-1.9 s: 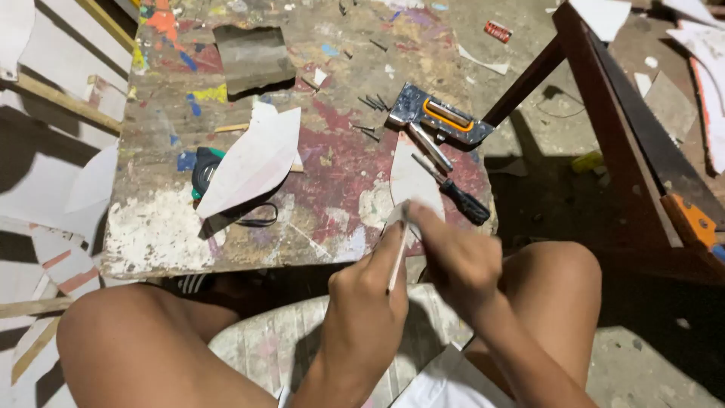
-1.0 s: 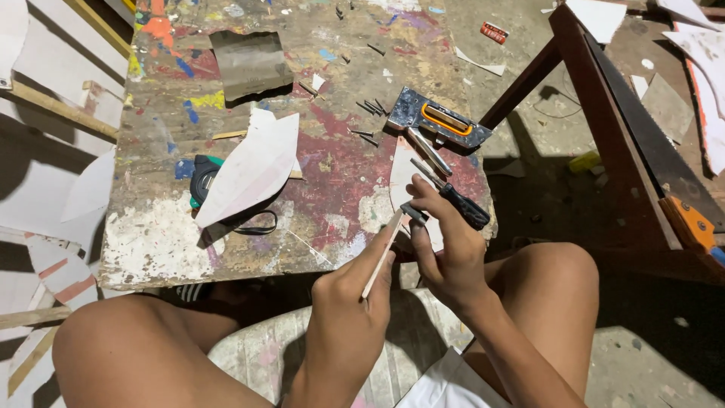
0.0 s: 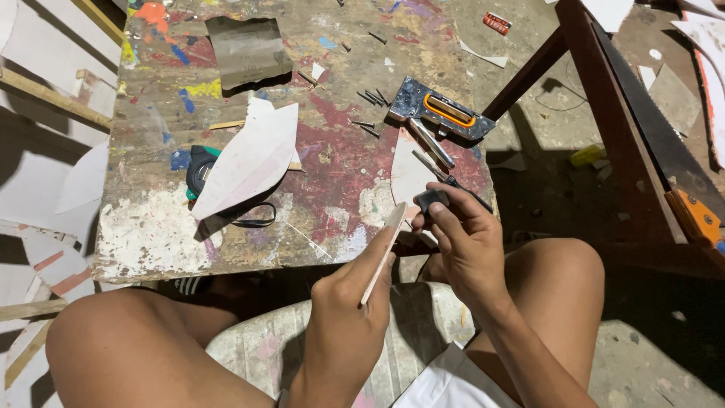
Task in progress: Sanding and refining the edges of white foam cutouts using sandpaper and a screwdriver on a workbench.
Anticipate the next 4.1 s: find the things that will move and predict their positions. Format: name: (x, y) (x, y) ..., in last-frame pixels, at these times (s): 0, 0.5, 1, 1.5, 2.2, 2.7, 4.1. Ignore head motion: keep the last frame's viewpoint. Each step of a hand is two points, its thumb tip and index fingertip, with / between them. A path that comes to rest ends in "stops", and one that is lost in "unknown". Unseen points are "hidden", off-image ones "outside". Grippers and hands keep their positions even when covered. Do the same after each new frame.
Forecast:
white leaf-shaped foam cutout: (384, 252) (385, 254) (387, 256) (386, 258) (380, 277) (384, 281) (386, 269)
small folded dark sandpaper: (431, 202) (427, 199) (410, 203) (405, 202) (398, 205) (397, 206) (414, 201)
left hand: (388, 265)/(391, 226) (386, 270)/(391, 229) (387, 272)/(393, 229) (383, 279)/(389, 231) (377, 302)/(376, 266) (379, 309)/(381, 278) (383, 292)/(387, 252)
right hand: (434, 206)/(430, 187) (431, 208)/(436, 191) (420, 216)/(412, 199) (425, 221)/(411, 201) (416, 225)/(400, 207) (425, 238)/(400, 206) (416, 204)/(413, 202)

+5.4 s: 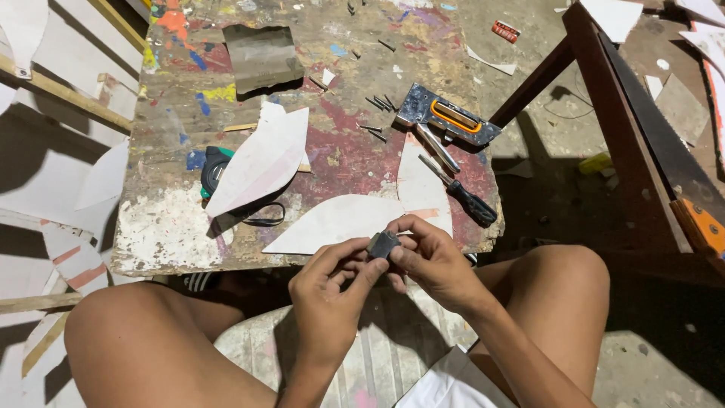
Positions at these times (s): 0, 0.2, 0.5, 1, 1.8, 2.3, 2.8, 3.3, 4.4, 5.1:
small folded dark sandpaper: (383, 244) (382, 251) (373, 254) (375, 252) (374, 253) (371, 257) (376, 259) (375, 260) (363, 272) (374, 256)
left hand: (381, 261)/(370, 241) (377, 264)/(370, 251) (361, 263)/(367, 262) (362, 262)/(365, 253) (363, 259)/(364, 243) (363, 260)/(367, 248) (366, 260)/(371, 255) (365, 261)/(369, 253) (369, 251)/(371, 252) (373, 264)/(372, 255)
right hand: (394, 253)/(387, 240) (397, 247)/(387, 247) (388, 255)/(385, 258) (384, 268)/(380, 247) (400, 244)/(384, 254) (384, 254)/(377, 248) (386, 250)/(389, 258) (385, 245)/(375, 254) (375, 277)/(386, 299) (391, 245)/(389, 254)

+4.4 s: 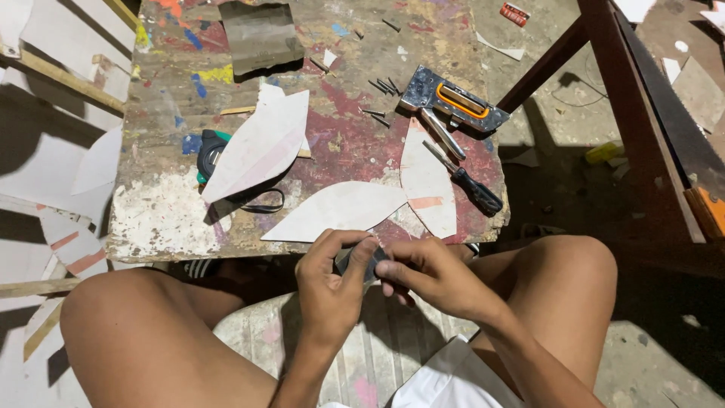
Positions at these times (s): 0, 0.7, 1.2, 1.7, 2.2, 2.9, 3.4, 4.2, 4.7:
small folded dark sandpaper: (365, 261) (376, 245) (376, 244) (379, 242) (376, 238) (376, 242) (373, 244) (381, 257) (390, 276)
left hand: (372, 239)/(373, 241) (375, 253)/(374, 244) (375, 253)/(372, 268) (369, 253)/(367, 251) (377, 257)/(364, 230) (377, 254)/(367, 242) (368, 247)/(365, 251) (372, 253)/(371, 264) (374, 264)/(377, 276)
right hand: (377, 266)/(388, 289) (393, 234)/(391, 242) (388, 243)/(385, 244) (392, 239)/(387, 216) (394, 248)/(388, 230) (396, 235)/(384, 227) (389, 239)/(378, 235) (380, 258)/(383, 255) (390, 262)/(403, 285)

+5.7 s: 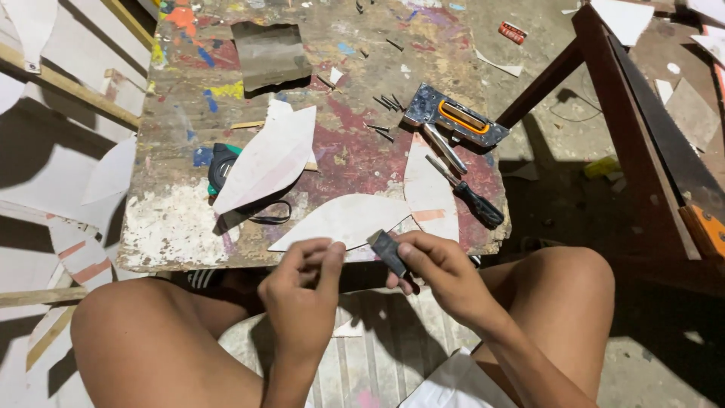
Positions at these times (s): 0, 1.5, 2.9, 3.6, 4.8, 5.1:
white leaf-shaped foam cutout: (343, 221) (365, 249) (362, 256) (361, 265) (350, 264) (364, 269)
small folded dark sandpaper: (389, 253) (426, 217) (399, 224) (388, 238) (400, 221) (407, 216)
left hand: (337, 246)/(333, 249) (320, 307)/(336, 268) (320, 305)/(341, 280) (337, 301)/(348, 290) (349, 285)/(349, 265) (370, 280)/(376, 244)
right hand: (401, 248)/(378, 249) (437, 224)/(428, 203) (404, 232)/(398, 212) (391, 246)/(387, 223) (406, 229)/(402, 212) (413, 220)/(408, 206)

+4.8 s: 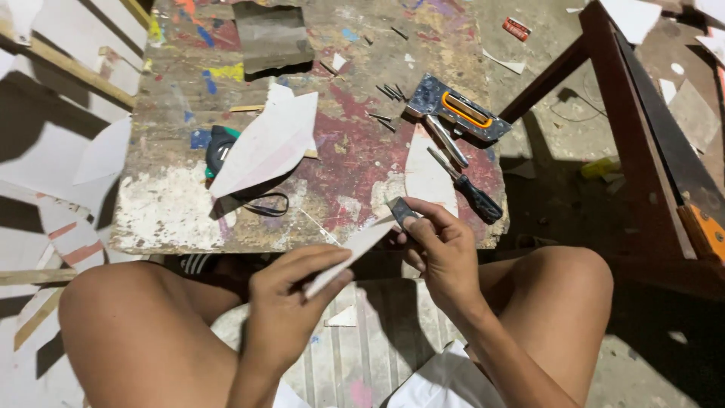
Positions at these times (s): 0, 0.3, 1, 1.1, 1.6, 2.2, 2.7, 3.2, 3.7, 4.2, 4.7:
white leaf-shaped foam cutout: (351, 253) (365, 258) (375, 253) (370, 257) (373, 256) (368, 259) (381, 247) (365, 252) (367, 254) (362, 266) (368, 258)
small folded dark sandpaper: (402, 212) (409, 207) (412, 212) (391, 239) (403, 217) (397, 220) (418, 197) (400, 205) (415, 203) (399, 236) (414, 213)
left hand: (349, 274)/(349, 254) (370, 269)/(378, 234) (368, 268)/(386, 232) (360, 266)/(389, 237) (366, 265)/(387, 229) (364, 264)/(382, 232) (370, 273)/(382, 236) (367, 263)/(371, 232) (346, 287)/(368, 243) (324, 314)/(374, 259) (336, 298)/(370, 254)
right hand: (408, 220)/(404, 203) (415, 212)/(410, 197) (417, 223)/(415, 200) (393, 252)/(391, 224) (409, 228)/(405, 204) (403, 230)/(397, 206) (420, 205)/(418, 189) (408, 212)/(401, 194) (422, 207)/(412, 192) (410, 242)/(394, 226) (420, 216)/(410, 204)

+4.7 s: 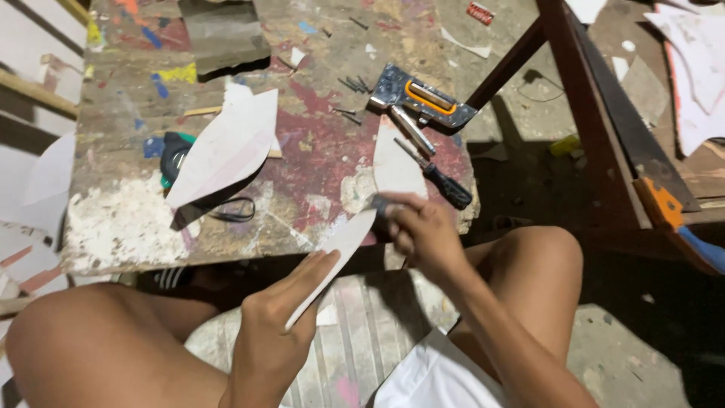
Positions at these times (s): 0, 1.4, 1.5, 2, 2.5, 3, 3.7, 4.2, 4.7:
white leaf-shaped foam cutout: (335, 258) (309, 248) (311, 244) (309, 245) (306, 241) (299, 238) (321, 231) (419, 264) (364, 285)
small folded dark sandpaper: (382, 207) (378, 206) (386, 200) (384, 198) (374, 201) (367, 200) (405, 175) (430, 179) (398, 196)
left hand: (307, 302)/(337, 255) (302, 265)/(304, 241) (300, 262)/(300, 240) (297, 261)/(298, 239) (294, 261)/(292, 244) (286, 251)/(286, 248) (287, 254)/(291, 249) (399, 321)/(387, 340) (382, 297)/(367, 247)
right hand: (388, 210)/(378, 198) (385, 208)/(376, 196) (391, 201)/(383, 190) (389, 197)/(382, 186) (380, 205)/(373, 186) (374, 202)/(365, 184) (408, 185)/(410, 162) (437, 186)/(433, 168) (404, 205)/(409, 171)

